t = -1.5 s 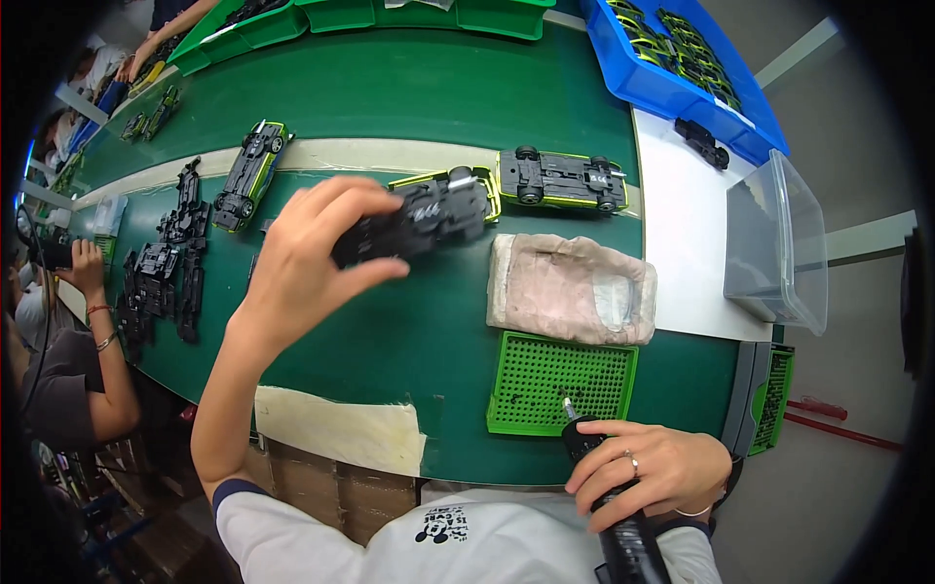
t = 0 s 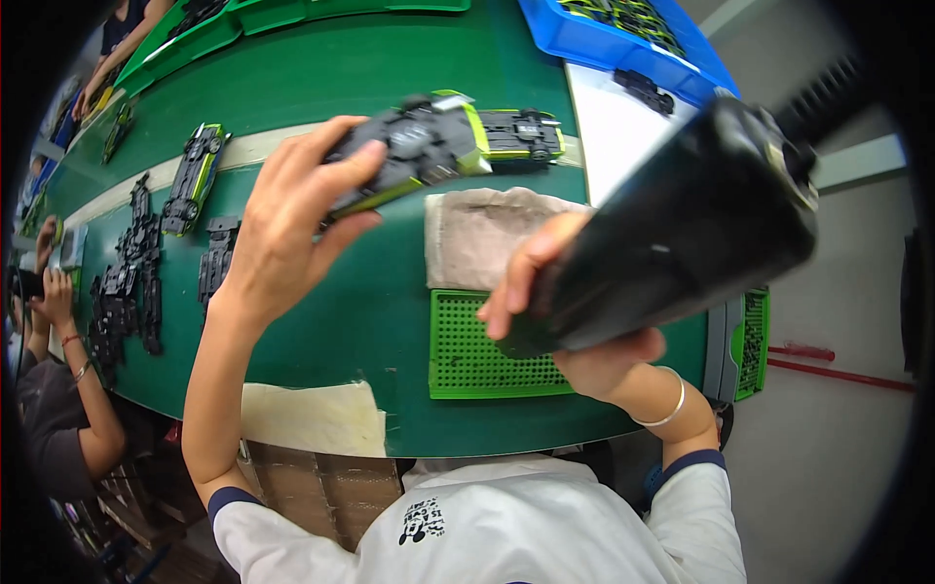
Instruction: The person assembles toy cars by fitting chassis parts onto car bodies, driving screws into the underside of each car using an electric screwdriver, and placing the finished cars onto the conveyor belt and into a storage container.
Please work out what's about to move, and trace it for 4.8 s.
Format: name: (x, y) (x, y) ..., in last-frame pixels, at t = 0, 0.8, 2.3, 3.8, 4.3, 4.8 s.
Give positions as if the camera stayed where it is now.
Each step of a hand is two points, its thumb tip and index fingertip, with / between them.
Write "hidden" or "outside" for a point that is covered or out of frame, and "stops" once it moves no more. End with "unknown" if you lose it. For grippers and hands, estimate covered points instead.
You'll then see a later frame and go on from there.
black electric screwdriver: (665, 234) (652, 209) (710, 152) (747, 172) (606, 78) (579, 72)
black car chassis plate: (402, 149) (501, 220) (492, 238) (522, 238) (480, 244) (479, 244)
lime green toy car: (406, 158) (498, 221) (491, 242) (522, 243) (481, 247) (481, 246)
left hand: (365, 216)/(382, 147) (492, 273)/(527, 231) (477, 278)/(474, 247) (487, 281)/(501, 246) (448, 304)/(497, 239) (457, 305)/(497, 239)
right hand: (650, 362)/(525, 228) (687, 353)/(549, 191) (847, 323)/(686, 12) (905, 290)/(786, 24) (770, 216)/(515, 29) (593, 146)/(458, 80)

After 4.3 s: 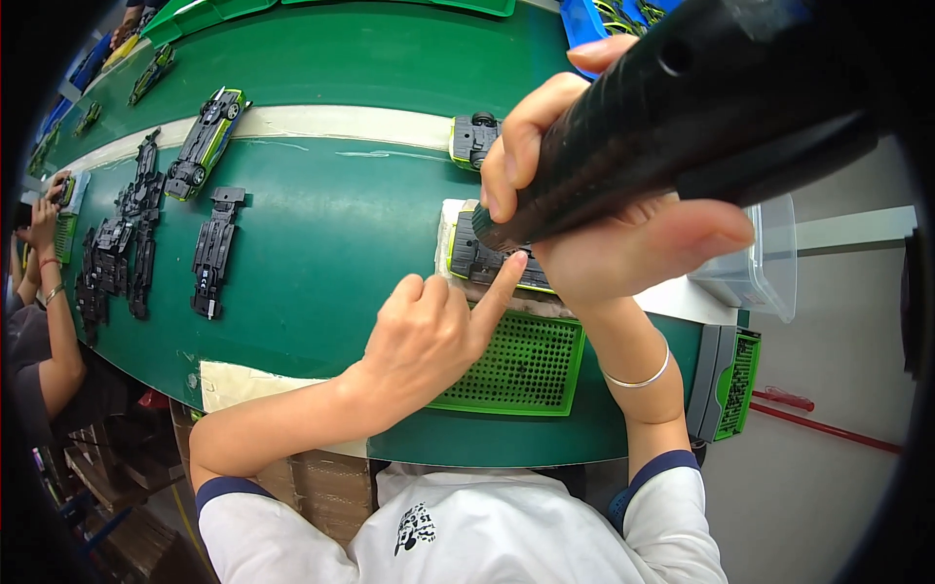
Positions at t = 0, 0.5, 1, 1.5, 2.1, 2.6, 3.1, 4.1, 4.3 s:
black electric screwdriver: (672, 124) (633, 109) (618, 114) (697, 387) (705, 396) (806, 260) (780, 224) (847, 265) (834, 246)
black car chassis plate: (497, 254) (495, 254) (494, 259) (528, 250) (529, 251) (525, 251) (513, 256) (311, 13) (208, 45)
lime green toy car: (497, 257) (495, 257) (494, 262) (528, 253) (529, 254) (524, 254) (511, 258) (303, 12) (213, 45)
left hand: (454, 309)/(514, 252) (462, 311)/(513, 252) (472, 308)/(512, 248) (469, 308)/(496, 284) (471, 305)/(489, 272) (479, 284)/(484, 231) (466, 282)/(468, 222) (298, 18)/outside (204, 64)/(225, 25)
right hand: (796, 283)/(603, 57) (665, 193)/(524, 91) (690, 253)/(504, 67) (715, 496)/(673, 333) (701, 510)/(665, 341) (813, 362)/(729, 171) (783, 312)/(688, 174) unknown

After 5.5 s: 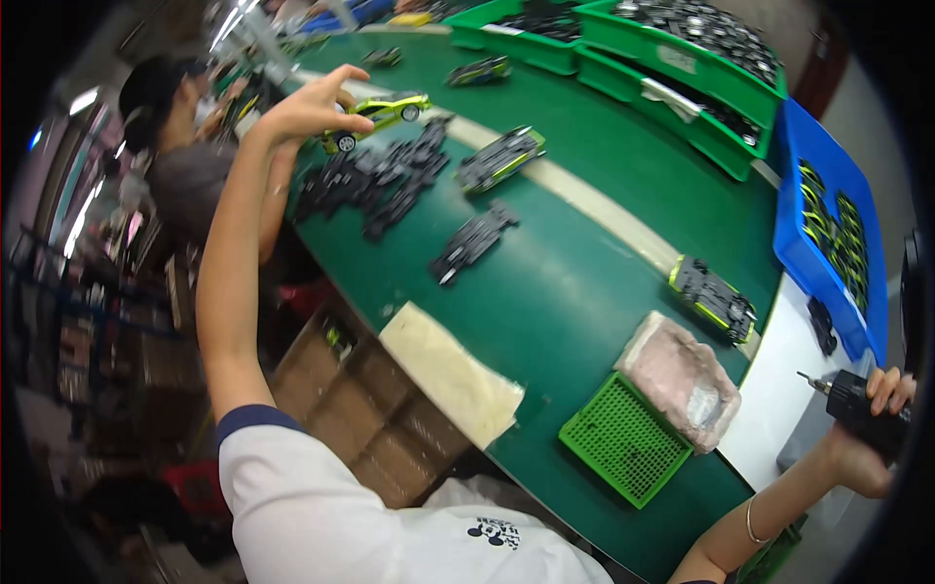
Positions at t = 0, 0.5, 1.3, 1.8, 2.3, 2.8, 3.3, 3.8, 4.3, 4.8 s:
black electric screwdriver: hidden (854, 392) (838, 448) (812, 467) (772, 463) (768, 479) (779, 306) (766, 287) (766, 316) (775, 485)
lime green toy car: (713, 299) (713, 299) (713, 299) (717, 325) (683, 370) (678, 365) (669, 370) (666, 372) (669, 371) (682, 371)
lime green toy car: (373, 120) (317, 354) hidden hidden hidden hidden hidden hidden hidden hidden
left hand: (363, 129)/(359, 80) (325, 332)/(296, 325) (600, 268)/(596, 227) (685, 334)/(704, 302) (645, 379)/(676, 354) (618, 357)/(635, 317) (627, 371)/(635, 339) (629, 372)/(640, 342) (626, 369)/(637, 339) (571, 489)/(608, 456)

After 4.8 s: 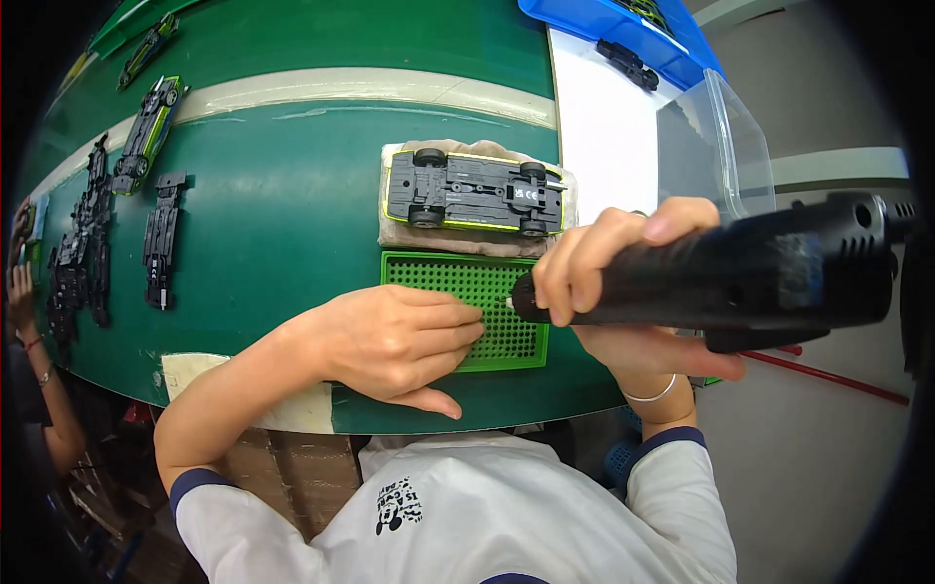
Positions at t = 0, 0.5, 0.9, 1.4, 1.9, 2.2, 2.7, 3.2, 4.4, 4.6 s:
black electric screwdriver: (723, 277) (723, 280) (808, 226) (770, 152) (809, 209) (837, 169) (825, 155) (816, 151) (834, 171) (826, 158)
lime green toy car: (475, 193) (475, 193) (488, 199) (484, 200) (465, 193) (516, 167) (195, 36) (459, 23) (241, 32) (330, 36)
left hand: (456, 400)/(464, 340) (448, 306)/(449, 262) (476, 240)/(493, 196) (474, 241)/(487, 197) (392, 236)/(402, 128) (463, 193)/(460, 85) (199, 47)/(228, 5) (431, 36)/outside (219, 55)/(233, 10) (305, 54)/(327, 1)
right hand: (758, 406)/(673, 231) (744, 416)/(679, 235) (819, 367)/(787, 149) (787, 248)/(661, 95) (855, 365)/(869, 169) unknown

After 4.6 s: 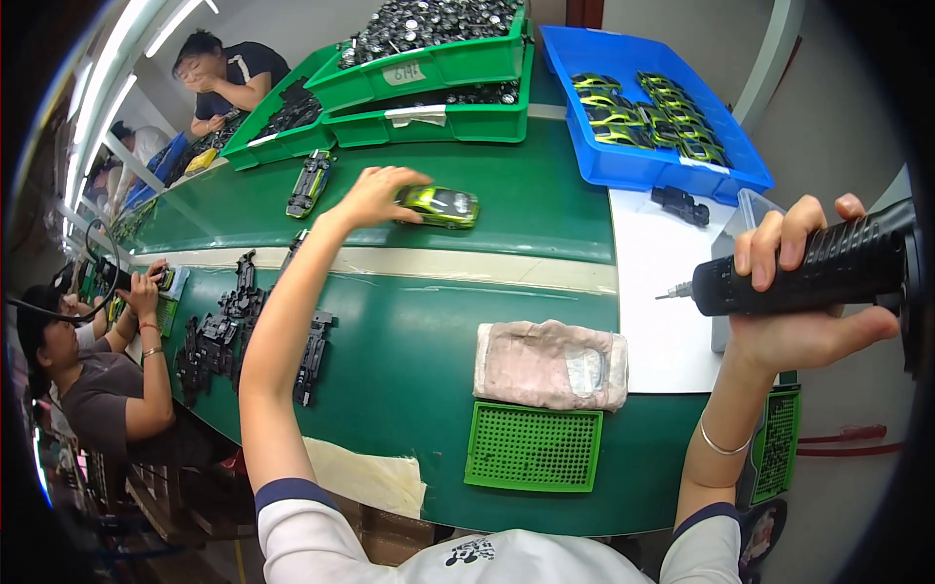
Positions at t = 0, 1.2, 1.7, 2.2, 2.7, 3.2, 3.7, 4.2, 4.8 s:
black electric screwdriver: (804, 270) (813, 293) (799, 291) (786, 290) (812, 321) (792, 330) (695, 414) (668, 431) (649, 385)
black car chassis plate: (308, 182) (308, 182) (308, 182) (308, 182) (308, 182) (441, 207) (547, 357) (538, 353) (538, 353)
lime green toy car: (310, 184) (310, 184) (310, 184) (310, 184) (310, 184) (442, 209) (547, 360) (538, 356) (539, 355)
lime green toy car: (435, 207) (561, 222) (165, 370) (289, 505) hidden hidden hidden hidden hidden
left hand: (417, 225)/(428, 176) (526, 230)/(542, 189) (169, 395)/(170, 379) (284, 501)/(277, 515) (305, 227)/(274, 216) (422, 244)/(418, 211) (521, 381)/(535, 348) (496, 389)/(487, 337) (493, 374)/(475, 350)

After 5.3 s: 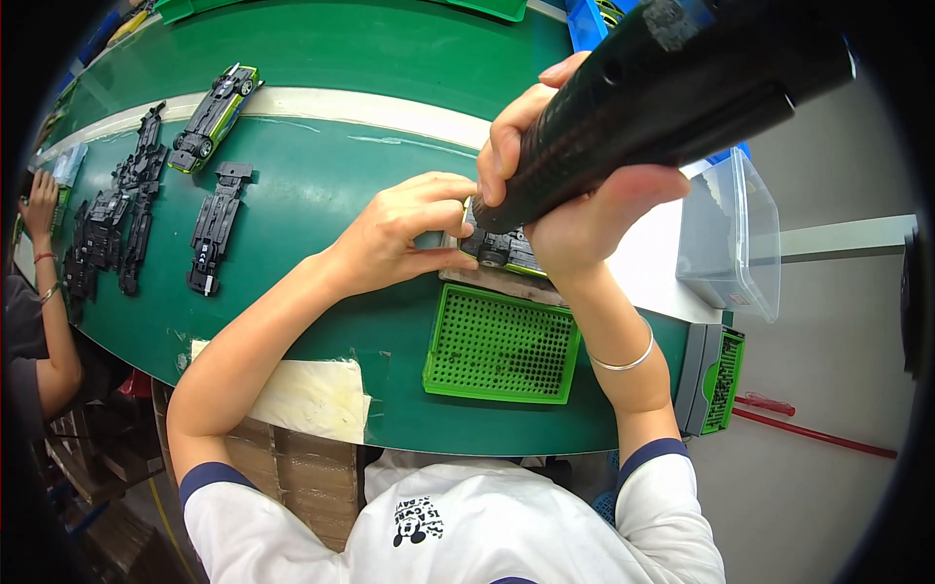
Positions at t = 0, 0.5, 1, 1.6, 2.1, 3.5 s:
black electric screwdriver: (665, 102) (682, 142) (695, 350) (701, 347) (802, 299) (825, 258)
black car chassis plate: (511, 245) (518, 246) (528, 241) (535, 241) (550, 245) (599, 218)
lime green toy car: (511, 248) (518, 248) (528, 243) (533, 243) (546, 247) (589, 218)
left hand: (464, 265)/(449, 233) (461, 261)/(451, 228) (455, 258)/(440, 227) (485, 286)/(492, 236) (515, 279)/(533, 239) (530, 237)/(554, 130)
right hand: (708, 216)/(535, 72) (747, 297)/(590, 89) (733, 447)/(647, 299) (684, 367)/(594, 271) (801, 393)/(772, 206) (854, 384)/(880, 259)

